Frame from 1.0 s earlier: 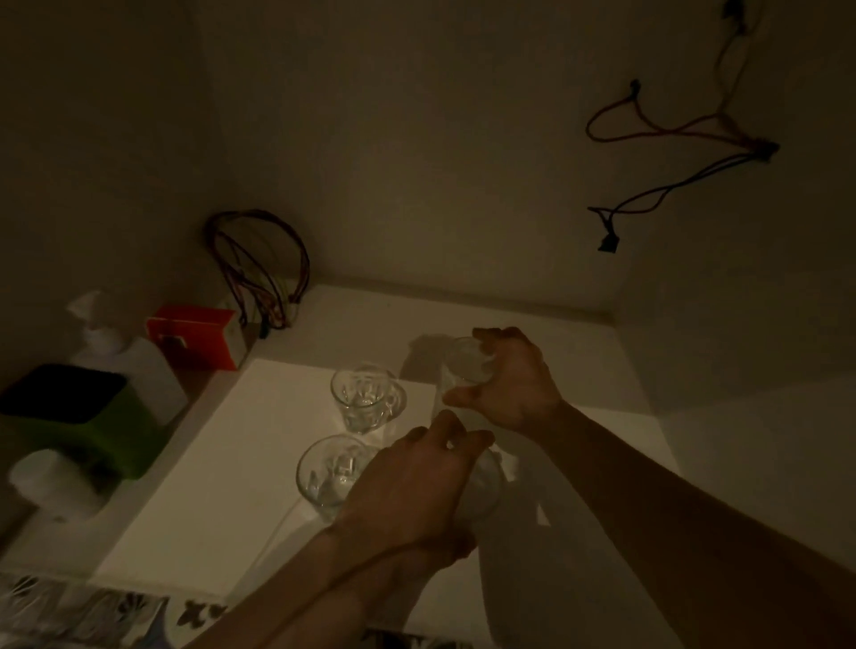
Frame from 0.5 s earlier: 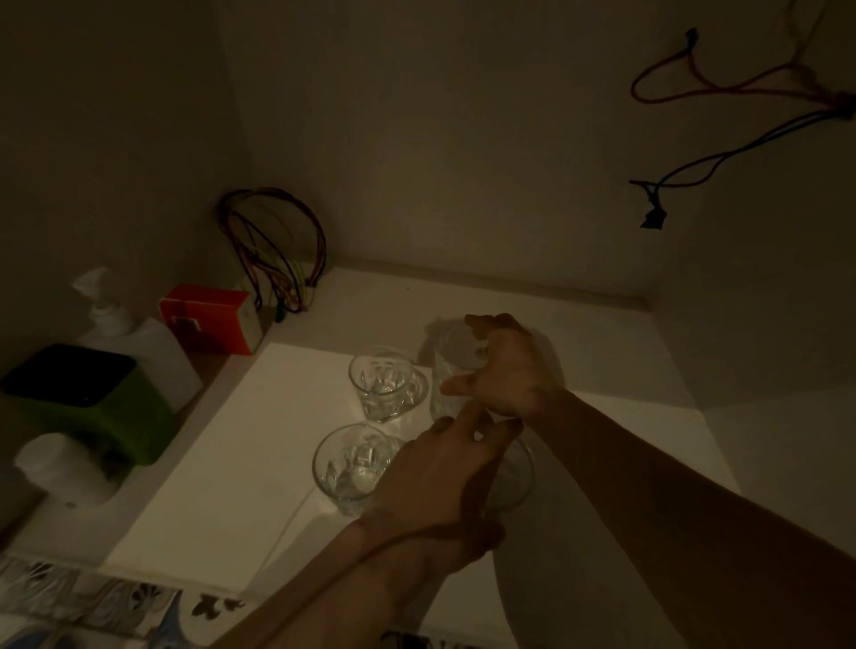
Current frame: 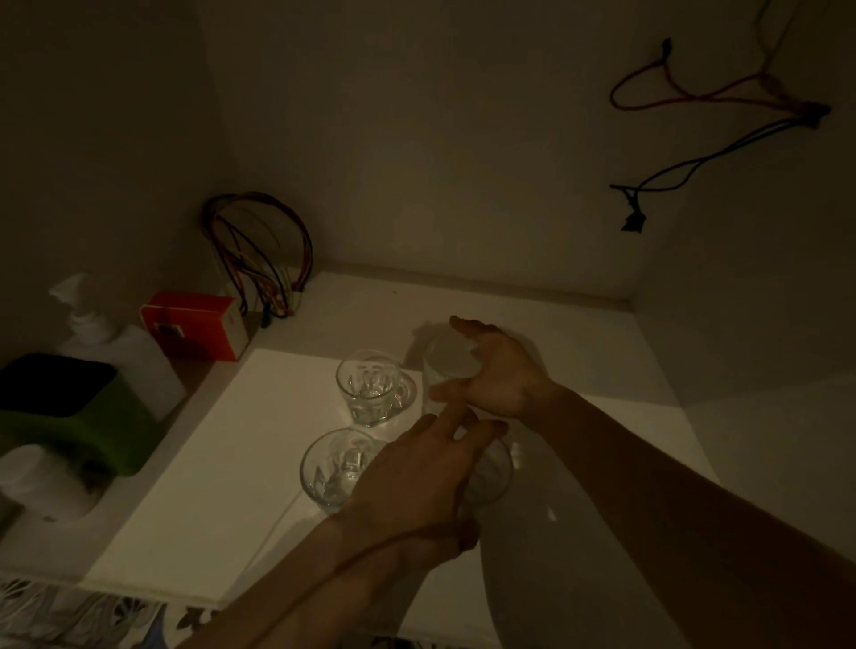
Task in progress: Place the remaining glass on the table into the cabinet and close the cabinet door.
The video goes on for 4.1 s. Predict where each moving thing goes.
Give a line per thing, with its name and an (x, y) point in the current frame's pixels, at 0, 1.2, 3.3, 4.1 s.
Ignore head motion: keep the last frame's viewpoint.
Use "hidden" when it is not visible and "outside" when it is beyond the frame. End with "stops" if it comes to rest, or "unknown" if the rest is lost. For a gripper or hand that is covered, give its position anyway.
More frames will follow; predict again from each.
tall clear glass: (451, 371) (478, 299) (478, 299) hidden
wide clear glass: (483, 472) (509, 434) (509, 434) hidden

